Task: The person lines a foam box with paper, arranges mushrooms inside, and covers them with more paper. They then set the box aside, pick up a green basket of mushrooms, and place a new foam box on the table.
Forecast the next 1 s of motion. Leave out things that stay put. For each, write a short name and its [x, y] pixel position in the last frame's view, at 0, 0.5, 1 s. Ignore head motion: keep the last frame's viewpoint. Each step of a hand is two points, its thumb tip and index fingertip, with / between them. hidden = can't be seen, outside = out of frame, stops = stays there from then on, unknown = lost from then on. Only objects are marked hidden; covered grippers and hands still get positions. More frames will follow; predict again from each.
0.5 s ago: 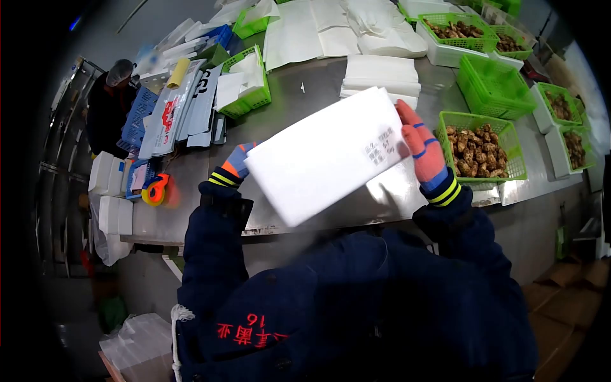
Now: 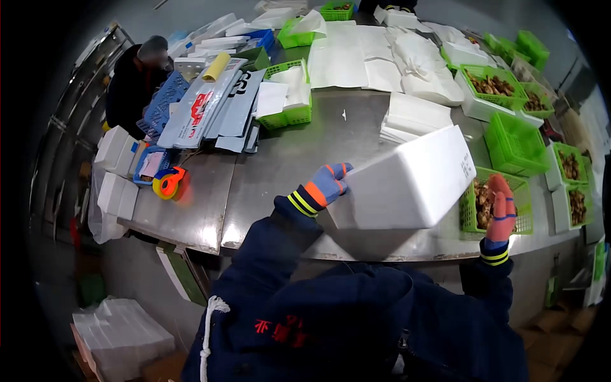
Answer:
white foam box: [406, 179] [372, 175] [385, 181]
left hand: [345, 187]/[352, 181] [368, 214]/[370, 188] [328, 103]/[329, 95]
right hand: [499, 193]/[496, 176] [428, 190]/[437, 172] [435, 188]/[447, 169]

